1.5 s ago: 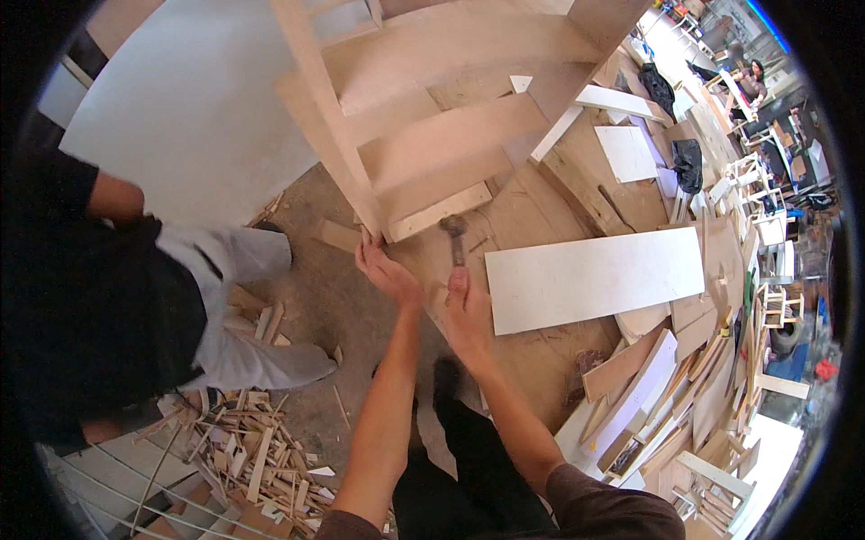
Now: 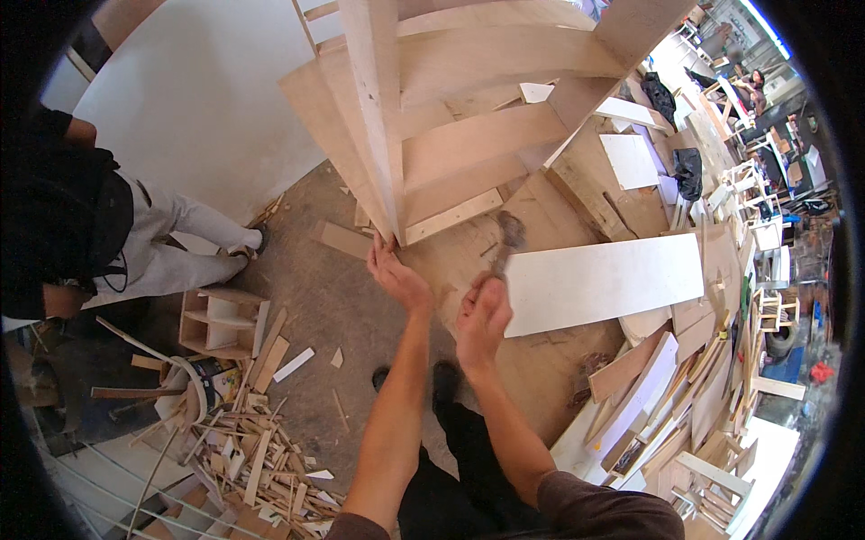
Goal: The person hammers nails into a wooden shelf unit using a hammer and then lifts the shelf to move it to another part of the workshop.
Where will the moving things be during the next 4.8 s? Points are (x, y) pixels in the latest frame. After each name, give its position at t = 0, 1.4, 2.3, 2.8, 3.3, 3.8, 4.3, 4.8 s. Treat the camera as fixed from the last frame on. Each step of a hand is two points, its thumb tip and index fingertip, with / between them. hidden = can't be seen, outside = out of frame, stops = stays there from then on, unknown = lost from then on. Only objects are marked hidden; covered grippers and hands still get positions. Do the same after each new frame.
hammer with wooden handle: (504, 251) (450, 270) (491, 279) (464, 276) (433, 255) (444, 261) (569, 311) (560, 278)
wooden shelf unit with ladder-like sides: (453, 148) (435, 122) (413, 121) (427, 130) (433, 128) (424, 111) (451, 49) (431, 59)
left hand: (390, 251)/(394, 232) (410, 254)/(397, 220) (406, 256)/(383, 199) (404, 256)/(388, 200) (405, 255)/(392, 199) (399, 255)/(388, 200) (422, 195)/(362, 120) (394, 137)/(354, 79)
right hand: (492, 282)/(470, 284) (438, 298)/(436, 304) (447, 295)/(442, 293) (435, 294)/(433, 293) (424, 281)/(421, 295) (439, 291)/(431, 308) (560, 323)/(549, 332) (551, 298)/(556, 303)

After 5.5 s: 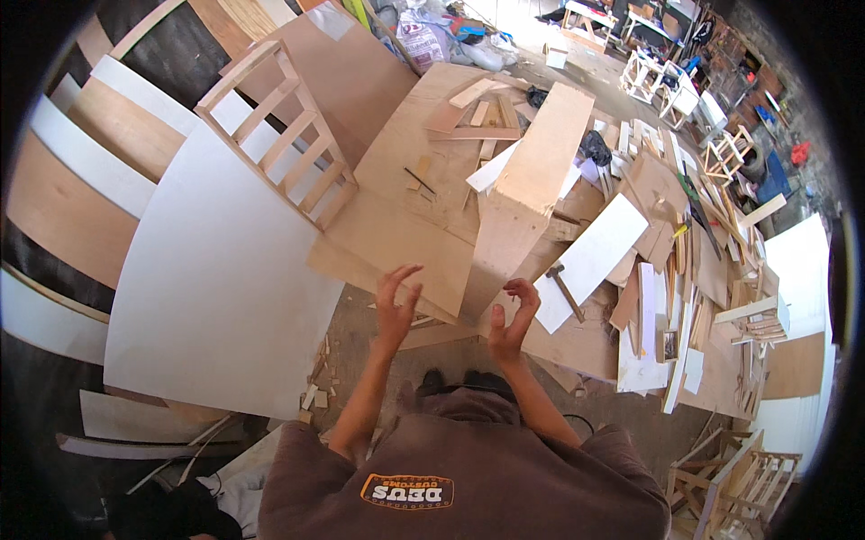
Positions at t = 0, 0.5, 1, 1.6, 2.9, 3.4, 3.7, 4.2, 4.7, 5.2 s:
wooden shelf unit with ladder-like sides: (412, 243) (380, 234) (353, 207) (378, 190) (331, 186) (314, 191) (316, 196) (321, 194) (322, 177) (336, 165)
left hand: (420, 284)/(414, 267) (288, 213)/(258, 203) (271, 147)/(244, 139) (328, 87)/(310, 71) (277, 115)/(270, 108) (262, 119)/(258, 115) (273, 116)/(265, 109) (257, 113)/(254, 111) (247, 131)/(242, 127) (270, 121)/(264, 116)
right hand: (494, 305)/(521, 280) (484, 265)/(531, 289) (518, 268)/(544, 286) (560, 158)/(592, 137) (554, 199)/(600, 237) (530, 226)/(553, 248) (535, 242)/(557, 265) (539, 209)/(579, 231) (513, 182)/(556, 196) (538, 196)/(569, 214)

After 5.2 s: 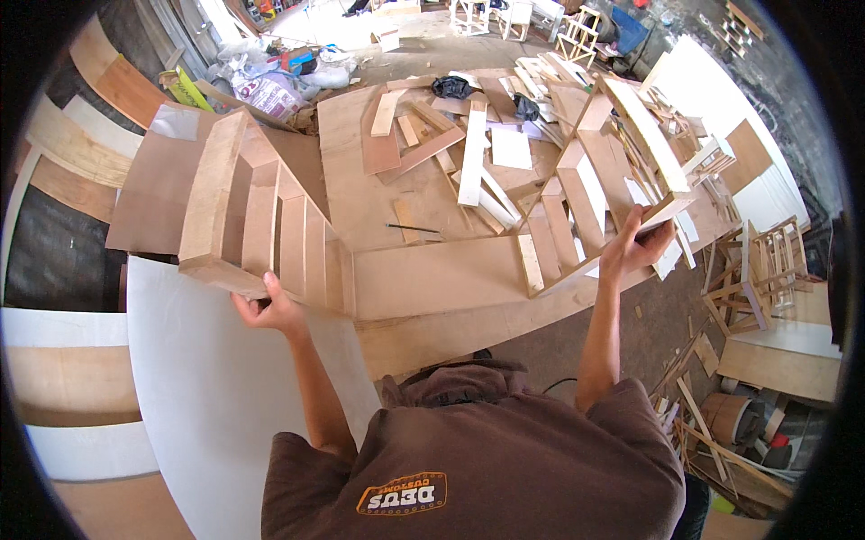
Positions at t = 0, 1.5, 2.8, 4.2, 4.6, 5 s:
wooden shelf unit with ladder-like sides: (438, 277) (431, 286) (437, 286) (427, 309) stops
left hand: (260, 272)/(244, 272) (341, 318)/(295, 316) (416, 329)/(412, 308) (320, 293)/(269, 276) (321, 288)/(283, 272) (320, 289)/(283, 275)
right hand: (639, 206)/(661, 208) (528, 261)/(546, 234) (468, 317)/(465, 298) (479, 332)/(483, 314) (488, 350)/(492, 332) (491, 350)/(495, 334)

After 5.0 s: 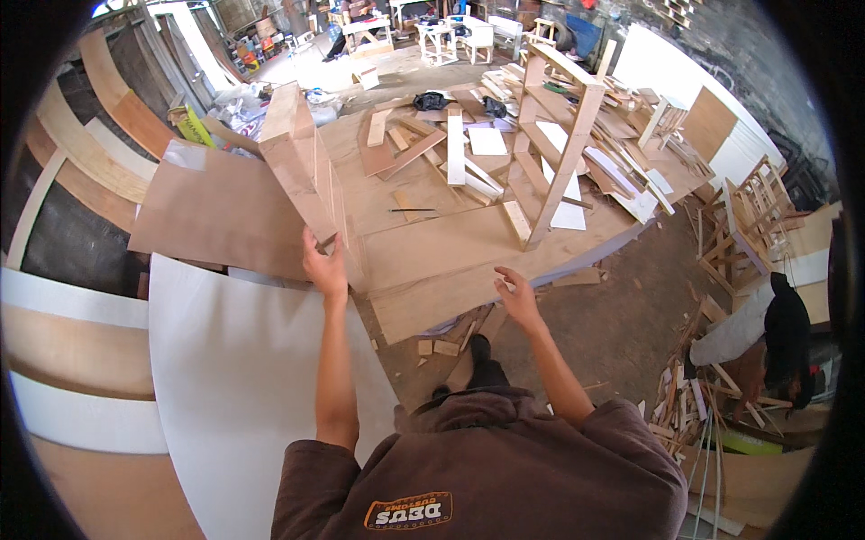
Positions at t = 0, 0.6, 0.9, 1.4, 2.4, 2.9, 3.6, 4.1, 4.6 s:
hammer with wooden handle: (573, 202) (573, 202) (573, 202) (573, 202) (569, 207) (599, 176) hidden hidden hidden
wooden shelf unit with ladder-like sides: (438, 247) (437, 245) (441, 244) (449, 220) stops
long white board: (561, 178) (561, 178) (561, 178) (561, 178) (554, 188) (551, 189) (539, 134) (586, 172) (547, 180)
left hand: (342, 235)/(311, 225) (343, 234)/(310, 226) (341, 237)/(308, 228) (455, 306)/(441, 297) (554, 231)/(537, 226) (557, 222)/(547, 231) (597, 170)/(588, 173) (600, 163)/(588, 158) (592, 188)/(583, 188)
right hand: (496, 281)/(497, 269) (476, 301)/(475, 289) (514, 295)/(514, 284) (559, 284)/(558, 280) (580, 228)/(583, 216) (601, 202)/(604, 200) (598, 145)/(591, 148) (627, 146)/(624, 149) (592, 134)/(584, 135)

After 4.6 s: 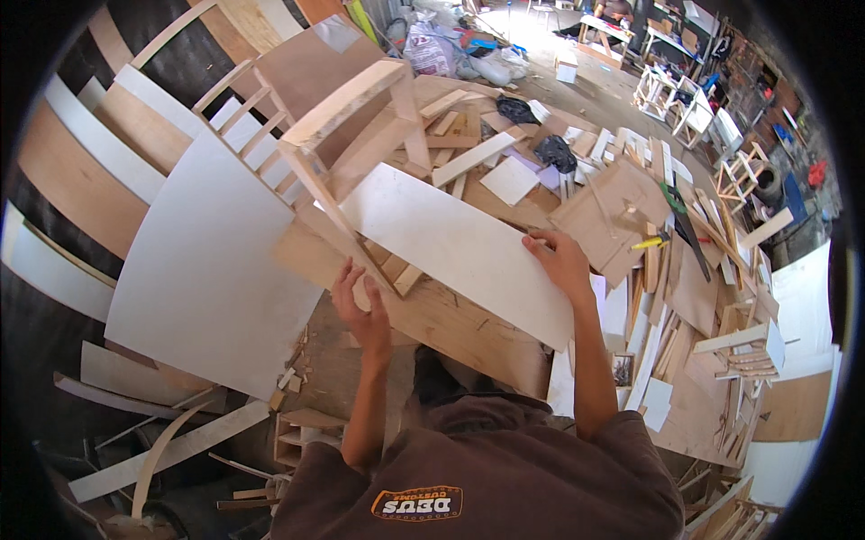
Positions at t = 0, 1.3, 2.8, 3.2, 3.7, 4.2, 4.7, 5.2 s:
wooden shelf unit with ladder-like sides: (331, 209) (336, 228) (293, 212) stops
long white board: (457, 250) (309, 165) (330, 161) (329, 163) (330, 164) (328, 164) (323, 162) (347, 165)
left hand: (370, 277)/(361, 267) (294, 170)/(300, 173) (281, 161)/(287, 144) (280, 164)/(285, 147) (284, 166)/(287, 148) (283, 166)/(287, 150) (271, 168)/(275, 158) (248, 167)/(239, 155)
right hand: (527, 240)/(535, 238) (455, 214)/(465, 206) (366, 211)/(361, 178) stops

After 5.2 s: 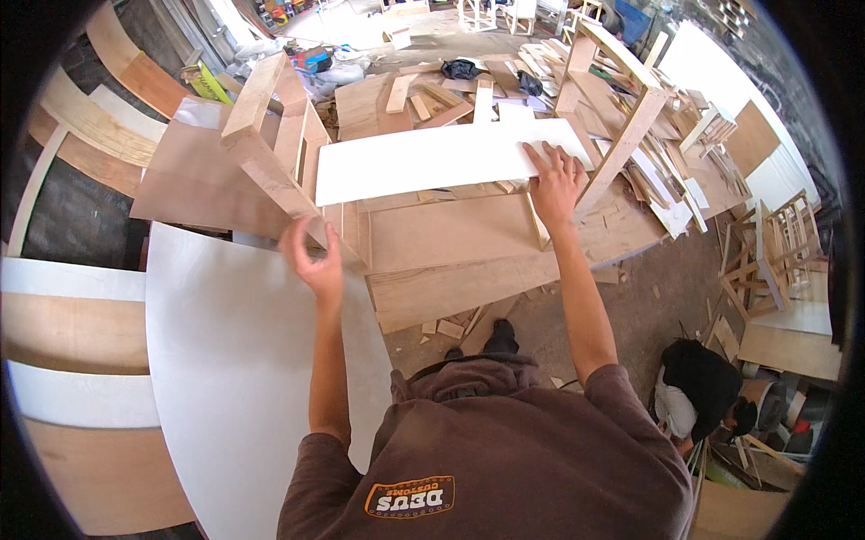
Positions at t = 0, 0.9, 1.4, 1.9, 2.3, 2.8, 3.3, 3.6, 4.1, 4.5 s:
left hand: (335, 224)/(308, 216) (327, 191)/(312, 192) (328, 195)/(313, 194) (333, 202)/(312, 194) stops
right hand: (539, 176)/(530, 145) (582, 159)/(622, 163) (588, 165)/(615, 164) (587, 165)/(606, 160) (586, 163)/(610, 158) (586, 164)/(609, 159) (585, 165)/(608, 160) (587, 167)/(610, 159) (590, 171)/(623, 169) (478, 178)/(473, 181)

